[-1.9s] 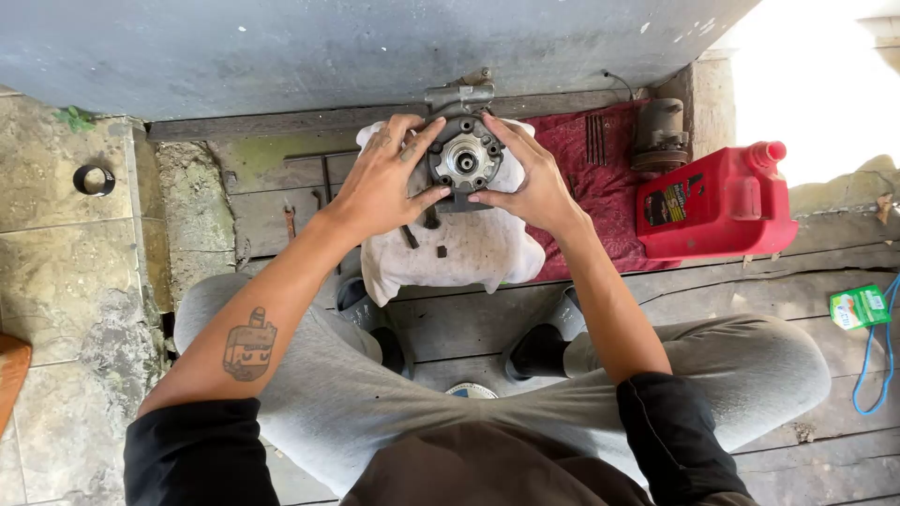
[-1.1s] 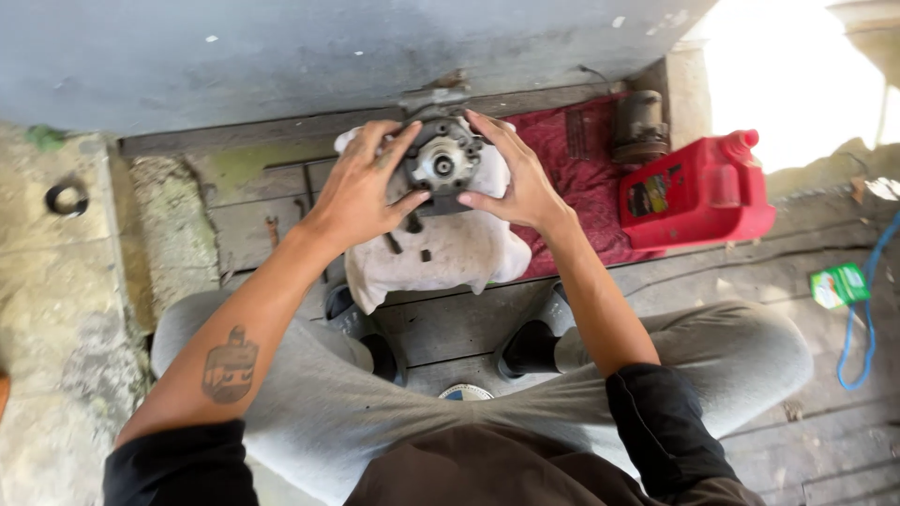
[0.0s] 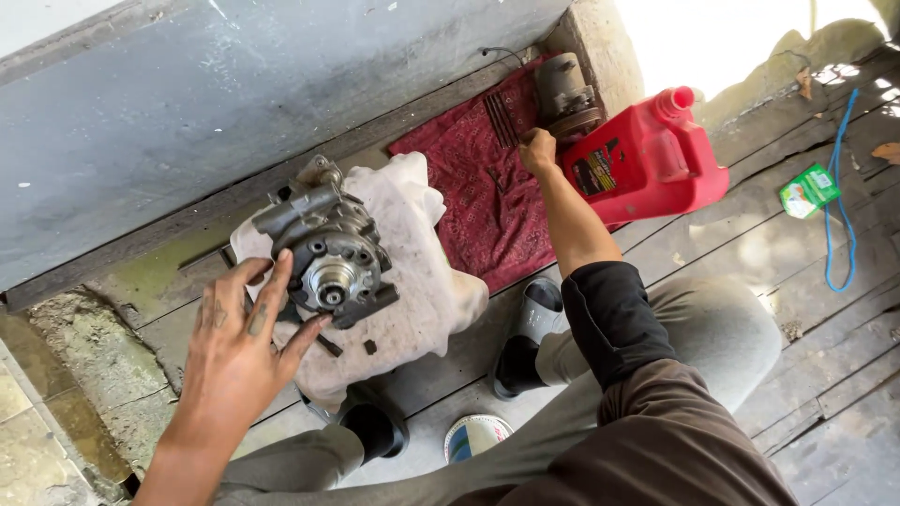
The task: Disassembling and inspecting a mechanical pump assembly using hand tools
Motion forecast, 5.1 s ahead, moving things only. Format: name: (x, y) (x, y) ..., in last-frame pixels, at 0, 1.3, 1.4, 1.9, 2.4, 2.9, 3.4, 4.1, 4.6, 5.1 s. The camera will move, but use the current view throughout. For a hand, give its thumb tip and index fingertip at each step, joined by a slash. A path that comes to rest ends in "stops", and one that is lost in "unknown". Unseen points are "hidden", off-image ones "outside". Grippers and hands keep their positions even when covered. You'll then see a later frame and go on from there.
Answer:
long dark metal bolt: (509, 125) (509, 125) (509, 125) (509, 125) (515, 126) (511, 124) (512, 122) (475, 74) (354, 336) (305, 380)
left hand: (323, 320)/(287, 243) (319, 356)/(286, 276) (318, 354)/(288, 277) (313, 350)/(286, 276) (314, 351)/(285, 276) (310, 353)/(280, 276) (311, 352)/(286, 279) (291, 327)/(270, 263) (307, 355)/(246, 283) (263, 358)/(258, 333)
right hand: (525, 148)/(523, 140) (523, 118)/(521, 133) (526, 122)/(524, 130) (528, 131)/(526, 134) (522, 138)/(521, 143) (521, 138)/(518, 134) (517, 123)/(523, 141) (494, 98)/(500, 88) (409, 294)/(432, 293) (417, 278)/(404, 269)

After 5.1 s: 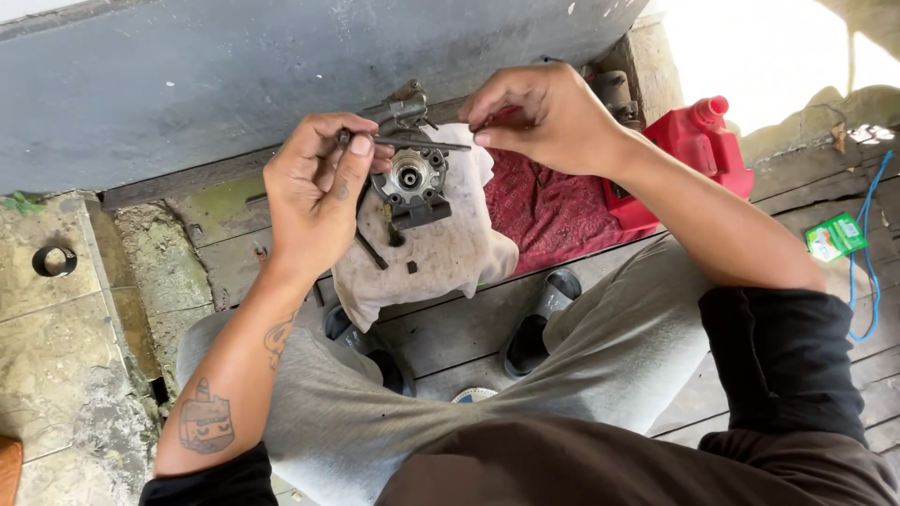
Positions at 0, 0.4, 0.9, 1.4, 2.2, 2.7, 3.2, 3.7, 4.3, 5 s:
long dark metal bolt: (405, 142) (412, 125) (430, 118) (434, 113) (430, 118) (451, 125) (447, 126) (424, 118) (411, 104) (392, 144)
small metal washer: hidden hidden (497, 95) (500, 83) (491, 99) (479, 116) (478, 120) (494, 109) (510, 77) (507, 81)
left hand: (368, 145)/(368, 128) (365, 141)/(361, 122) (386, 149)/(379, 128) (392, 153)/(386, 132) (386, 151)/(375, 124) (400, 160)/(385, 140) (381, 141)/(379, 139) (352, 136)/(352, 122) (332, 125)/(336, 114) (343, 129)/(331, 88)
right hand: (481, 143)/(475, 125) (516, 110)/(513, 90) (504, 106)/(502, 86) (510, 97)/(502, 67) (502, 112)/(500, 80) (490, 130)/(492, 91) (490, 134)/(487, 96) (498, 121)/(497, 97) (518, 83)/(513, 71) (512, 92)/(511, 70)

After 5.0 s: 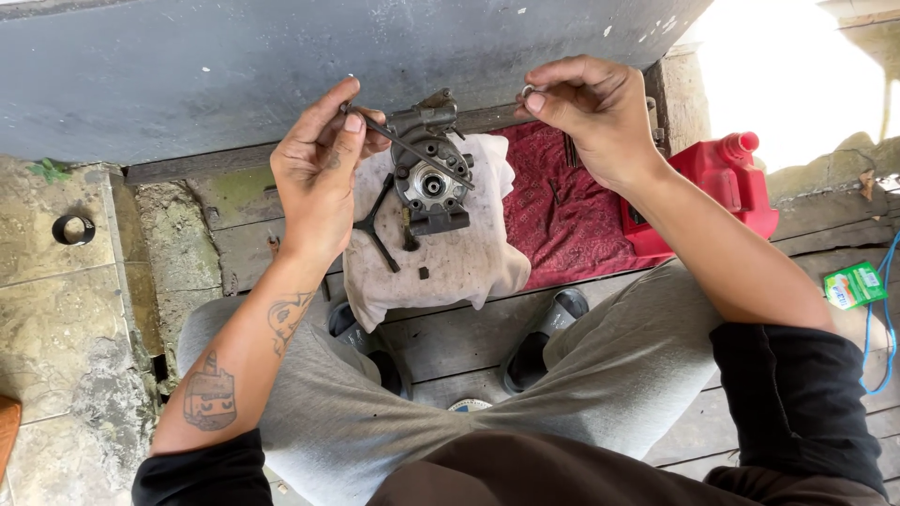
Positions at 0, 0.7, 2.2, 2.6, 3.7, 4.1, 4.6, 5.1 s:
long dark metal bolt: (408, 146) (392, 135) (455, 130) (377, 60) (390, 146) (396, 162) (394, 95) (336, 68)
small metal washer: (527, 93) (514, 111) (513, 124) (520, 108) (495, 150) (510, 152) stops
left hand: (360, 128)/(352, 86) (366, 134)/(360, 107) (412, 161)/(411, 144) (382, 146)/(401, 127) (382, 103)/(382, 94) (380, 119)/(370, 104) (344, 117)/(351, 133) (329, 114)/(362, 154)
right hand: (532, 104)/(533, 82) (519, 121)/(515, 100) (517, 138)/(505, 87) (526, 117)/(535, 103) (501, 160)/(498, 143) (516, 160)/(516, 141) stops

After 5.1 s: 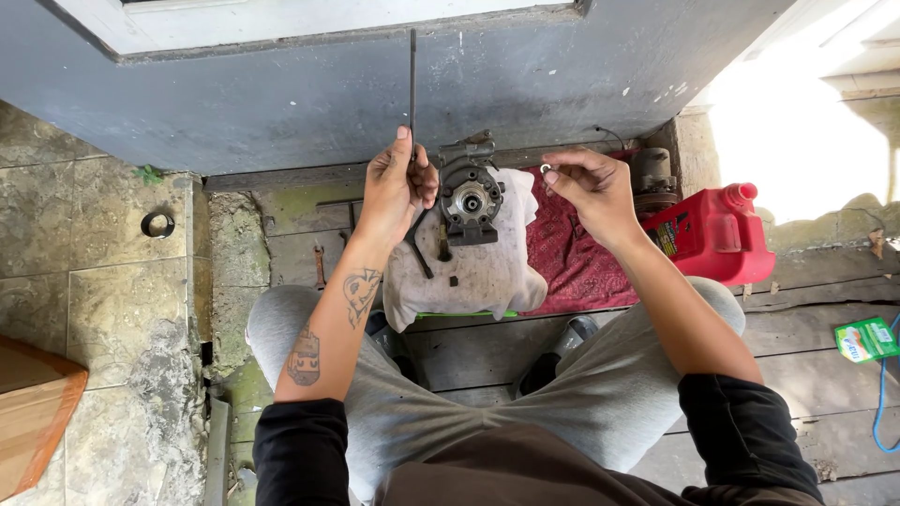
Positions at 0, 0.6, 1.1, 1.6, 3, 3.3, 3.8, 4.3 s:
long dark metal bolt: (412, 96) (472, 146) (433, 161) (440, 159) (480, 170) (487, 167) stops
small metal washer: (544, 169) (558, 171) (555, 171) (549, 178) (538, 187) (537, 176) (542, 174) (549, 173)
left hand: (402, 130)/(422, 163) (430, 156)/(422, 146) (417, 146)/(407, 123) (417, 152)/(410, 121) (443, 163)/(434, 146) (448, 167)/(440, 154) stops
right hand: (550, 176)/(550, 161) (561, 176)/(561, 161) (559, 178)/(558, 162) (553, 186)/(551, 171) (539, 193)/(541, 175) (538, 191)/(543, 164) (546, 183)/(540, 165) (557, 178)/(554, 166)

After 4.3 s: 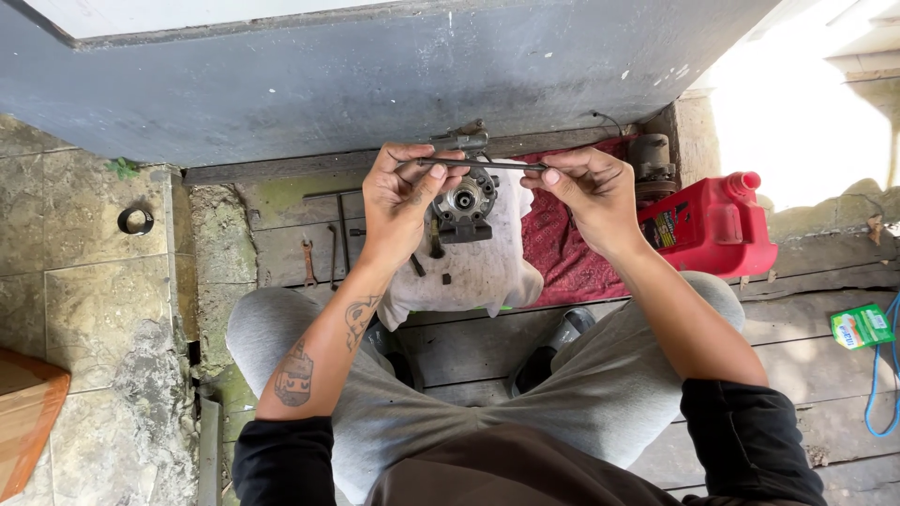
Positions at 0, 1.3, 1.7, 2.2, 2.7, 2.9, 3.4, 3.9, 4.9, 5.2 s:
long dark metal bolt: (482, 164) (499, 177) (497, 181) (505, 180) (505, 183) (507, 183) (515, 190) (515, 195) (510, 219) (511, 227)
small metal washer: (543, 169) (531, 181) (526, 187) (527, 183) (523, 185) (523, 184) (519, 190) (515, 195) (504, 202) hidden
left hand: (439, 165)/(428, 151) (449, 179)/(447, 159) (454, 181)/(446, 161) (458, 185)/(450, 167) (462, 187)/(454, 171) (461, 187)/(454, 172) (475, 197)/(467, 179) (482, 201)/(474, 185) (497, 208)/(499, 191) (496, 208)/(503, 191)
right hand: (551, 174)/(548, 161) (528, 194)/(535, 174) (525, 197)/(528, 179) (527, 193)/(529, 175) (520, 195)/(521, 173) (523, 193)/(525, 174) (518, 198)/(526, 182) (517, 201)/(523, 192) (508, 214)/(513, 198) (505, 215)/(511, 196)

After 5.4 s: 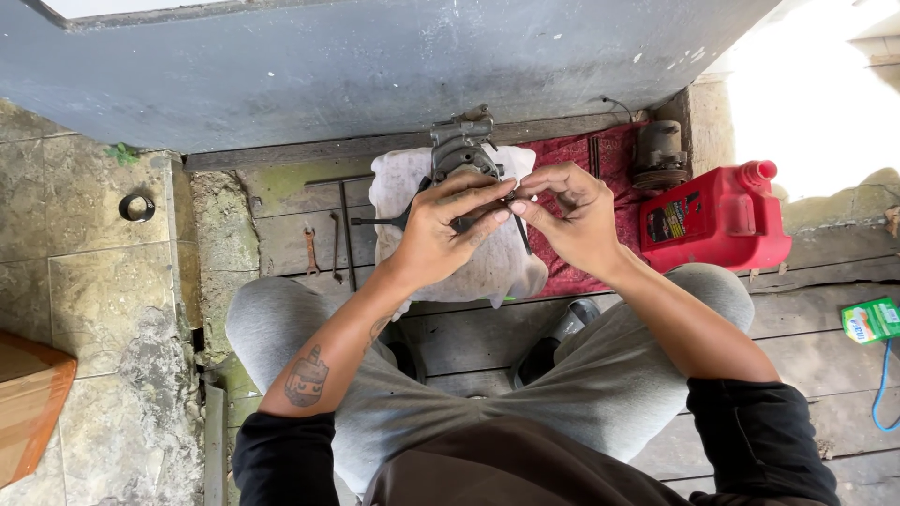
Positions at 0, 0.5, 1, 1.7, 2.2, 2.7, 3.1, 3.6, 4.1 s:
long dark metal bolt: (519, 224) (496, 203) (461, 155) (449, 153) (454, 158) (462, 163) (467, 166) (468, 167) hidden
left hand: (503, 210)/(510, 183) (477, 193)/(489, 177) (432, 156)/(432, 138) (440, 163)/(441, 149) (446, 166)/(449, 155) (455, 173)/(463, 161) (464, 173)/(467, 151) (465, 169)/(472, 157) (459, 161)/(469, 151)
right hand: (509, 204)/(518, 182) (512, 200)/(516, 182) (524, 184)/(522, 172) (528, 181)/(523, 172) (527, 180)/(524, 169) (528, 178)/(523, 168) (528, 180)/(523, 169) stops

